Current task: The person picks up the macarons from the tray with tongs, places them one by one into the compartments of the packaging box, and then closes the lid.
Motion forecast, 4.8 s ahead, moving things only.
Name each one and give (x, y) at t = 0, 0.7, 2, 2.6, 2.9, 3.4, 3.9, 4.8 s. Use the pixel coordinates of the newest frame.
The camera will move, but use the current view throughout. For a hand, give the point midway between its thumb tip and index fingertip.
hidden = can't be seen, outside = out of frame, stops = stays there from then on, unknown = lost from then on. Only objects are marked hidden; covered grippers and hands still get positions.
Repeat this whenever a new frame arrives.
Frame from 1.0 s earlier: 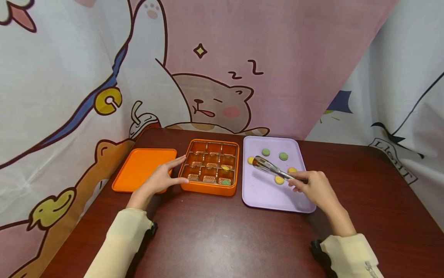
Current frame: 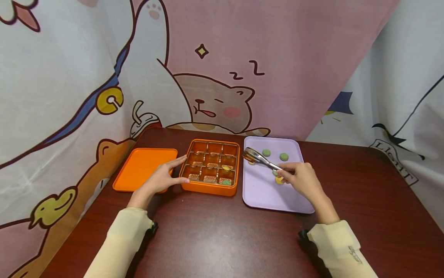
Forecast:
metal tongs: (264, 161) (250, 156) (251, 150) (270, 158) (279, 164) (295, 177) (314, 193) (300, 190)
yellow macaron: (248, 154) (237, 149) (230, 155) stops
right hand: (282, 171) (268, 165) (267, 159) (285, 169) (296, 175) (314, 189) (327, 200) (320, 202)

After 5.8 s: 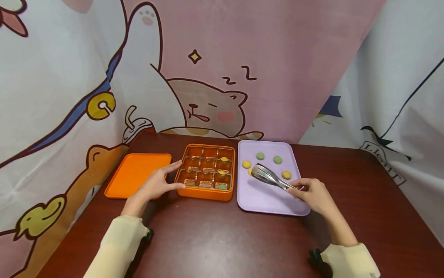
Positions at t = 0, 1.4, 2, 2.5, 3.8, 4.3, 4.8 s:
metal tongs: (273, 178) (233, 174) (230, 179) (229, 179) (266, 168) (284, 174) (291, 179)
yellow macaron: (253, 171) (211, 169) (207, 173) (206, 175) (203, 184) stops
right hand: (294, 191) (253, 184) (248, 186) (246, 187) (284, 179) (303, 184) (309, 190)

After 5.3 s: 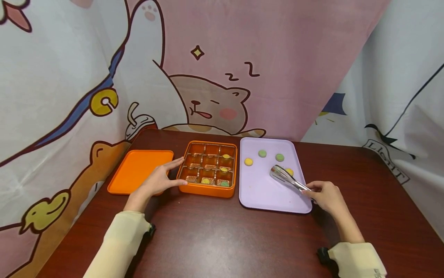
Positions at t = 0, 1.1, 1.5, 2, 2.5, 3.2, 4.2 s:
metal tongs: (291, 181) (282, 172) (274, 169) (255, 166) (236, 165) (229, 165) (238, 160)
green macaron: (273, 173) (266, 166) (257, 162) (240, 159) (220, 159) (215, 160) (209, 168)
right hand: (311, 192) (302, 185) (293, 182) (273, 176) (254, 174) (247, 173) (253, 169)

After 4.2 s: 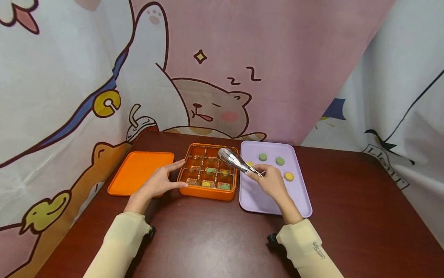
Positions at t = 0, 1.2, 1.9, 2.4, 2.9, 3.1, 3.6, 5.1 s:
metal tongs: (239, 163) (263, 173) (258, 167) (249, 160) (231, 156) (229, 156) (229, 155) (274, 155)
yellow macaron: (249, 164) (249, 164) (245, 160) (236, 153) (219, 150) (217, 150) (216, 150) (212, 159)
right hand: (254, 172) (280, 183) (276, 178) (266, 170) (248, 166) (246, 165) (245, 163) (288, 165)

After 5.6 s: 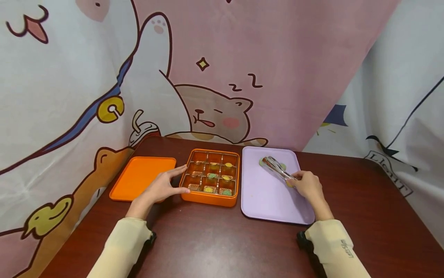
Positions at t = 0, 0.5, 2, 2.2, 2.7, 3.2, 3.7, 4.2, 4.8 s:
metal tongs: (279, 169) (279, 170) (259, 170) (252, 170) (238, 173) (226, 176) (218, 182) (218, 185) (221, 182)
green macaron: (263, 162) (263, 161) (240, 159) (233, 160) (218, 163) (206, 168) (196, 176) (195, 185) (194, 187)
right hand: (296, 180) (295, 181) (277, 181) (271, 181) (256, 183) (246, 186) (238, 191) (237, 191) (241, 190)

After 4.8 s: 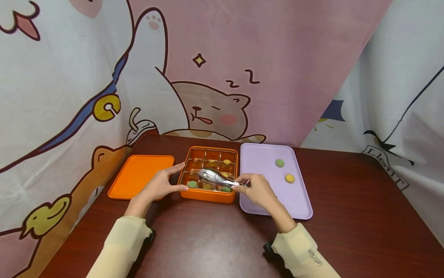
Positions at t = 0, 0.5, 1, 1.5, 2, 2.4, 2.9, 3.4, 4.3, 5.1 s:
metal tongs: (219, 179) (256, 173) (303, 177) (307, 186) (303, 187) (294, 183) (269, 174) (244, 168) (212, 166) (209, 166)
yellow macaron: (289, 178) (289, 178) (289, 178) (289, 178) (286, 179) (278, 176) (254, 167) (228, 161) (198, 162) (195, 162)
right hand: (239, 187) (274, 183) (321, 190) (325, 198) (322, 199) (314, 195) (288, 186) (262, 177) (230, 174) (226, 172)

